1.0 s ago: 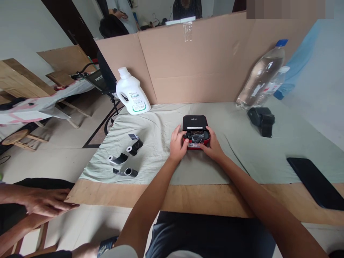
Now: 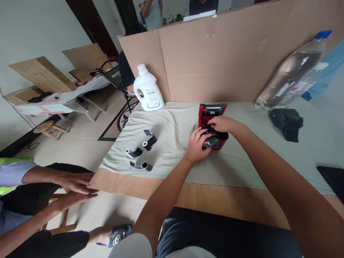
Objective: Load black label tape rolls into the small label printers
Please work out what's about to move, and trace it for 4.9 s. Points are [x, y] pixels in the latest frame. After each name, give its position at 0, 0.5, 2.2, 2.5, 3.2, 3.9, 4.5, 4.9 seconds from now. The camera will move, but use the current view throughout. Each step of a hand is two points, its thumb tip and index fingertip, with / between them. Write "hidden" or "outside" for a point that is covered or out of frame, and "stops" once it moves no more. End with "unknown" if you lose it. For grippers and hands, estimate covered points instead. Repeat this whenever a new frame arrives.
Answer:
black label tape roll: [214, 133] [211, 122] [159, 124] [159, 124] [159, 124] [159, 124] [154, 136] [146, 139]
black label tape roll: [148, 145] [148, 145] [159, 133] [207, 124] [213, 128] [214, 132] stops
left hand: [209, 146]/[211, 135] [209, 144]/[209, 130] [207, 139]/[202, 128] [211, 140]/[199, 125] [205, 146]/[216, 140] [153, 125]/[157, 116] [150, 133]/[152, 132] [144, 139]/[147, 139]
right hand: [213, 126]/[208, 129] [209, 127]/[211, 127] [162, 129]/[163, 126] [209, 114]/[208, 116] [212, 124]/[207, 124] [234, 111]/[231, 117] [234, 110]/[233, 115] [235, 110]/[232, 114]

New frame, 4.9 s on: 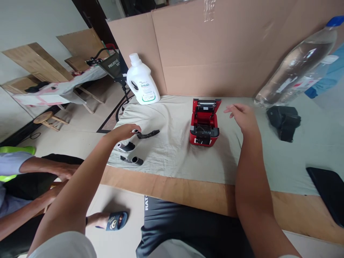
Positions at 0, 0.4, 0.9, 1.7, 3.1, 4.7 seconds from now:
red and black label printer: [205, 125] [205, 125] [204, 126] [204, 125] [205, 126] [152, 105]
left hand: [136, 134]/[140, 133] [134, 133]/[143, 128] [202, 144]/[212, 139] [202, 144]/[212, 140] [195, 139]/[193, 126] [146, 111]/[144, 104]
right hand: [229, 107]/[226, 112] [228, 105]/[226, 109] [218, 104]/[216, 105] [216, 127]/[216, 115] [216, 127]/[216, 116] [158, 99]/[161, 96]

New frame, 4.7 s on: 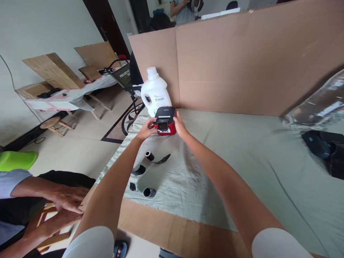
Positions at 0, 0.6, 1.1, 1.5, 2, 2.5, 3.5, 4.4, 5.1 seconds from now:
dark blue-grey label printer: [324, 147] [329, 147] [302, 148] [230, 154] [229, 159] [226, 157] [227, 157] [228, 158] [226, 153]
left hand: [160, 129]/[157, 119] [211, 229]/[217, 208] [214, 236]/[219, 213] [216, 238]/[218, 213] [211, 230]/[217, 221] [219, 152]/[217, 143] [221, 153]/[220, 145] [227, 153]/[223, 143] [221, 137]/[218, 142]
right hand: [175, 116]/[176, 112] [328, 152]/outside [288, 155]/[321, 143] [223, 161]/[242, 146] [228, 159]/[247, 149] [245, 156]/[242, 146] stops

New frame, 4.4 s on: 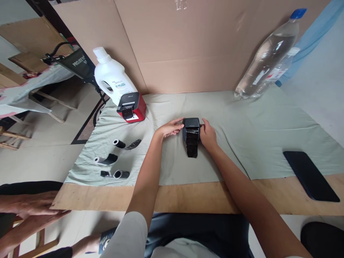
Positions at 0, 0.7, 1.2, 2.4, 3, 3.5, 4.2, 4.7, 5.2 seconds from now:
black label tape roll: [119, 144] [119, 144] [119, 144] [119, 144] [119, 144] [119, 144] [126, 132] [186, 132] [190, 126]
black label tape roll with white backing: hidden [190, 125] [192, 125] [122, 158] [124, 165] [124, 161] [122, 158] stops
left hand: [187, 125]/[186, 119] [183, 114]/[182, 119] [190, 127]/[193, 124] [124, 151]/[119, 157] [123, 156]/[118, 166] [127, 156]/[116, 155] [131, 135]/[128, 128] [193, 138]/[183, 128] [192, 139]/[186, 129]
right hand: [202, 125]/[201, 118] [202, 125]/[200, 118] [202, 126]/[201, 119] [202, 127]/[200, 121] [202, 127]/[198, 125] [202, 127]/[198, 125] [201, 126]/[198, 123] [189, 133]/[185, 125] [190, 118]/[188, 118]

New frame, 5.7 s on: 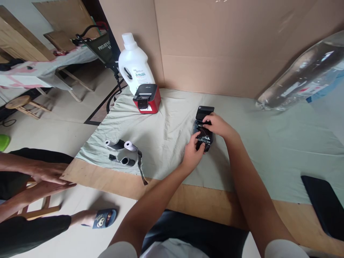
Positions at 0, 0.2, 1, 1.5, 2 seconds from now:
left hand: [205, 143]/[201, 132] [205, 143]/[201, 133] [203, 144]/[204, 138] [204, 146]/[207, 145] [203, 146]/[206, 146]
right hand: [204, 126]/[202, 124] [203, 127]/[201, 125] [205, 127]/[204, 123] [210, 114]/[210, 107] [206, 128]/[210, 125]

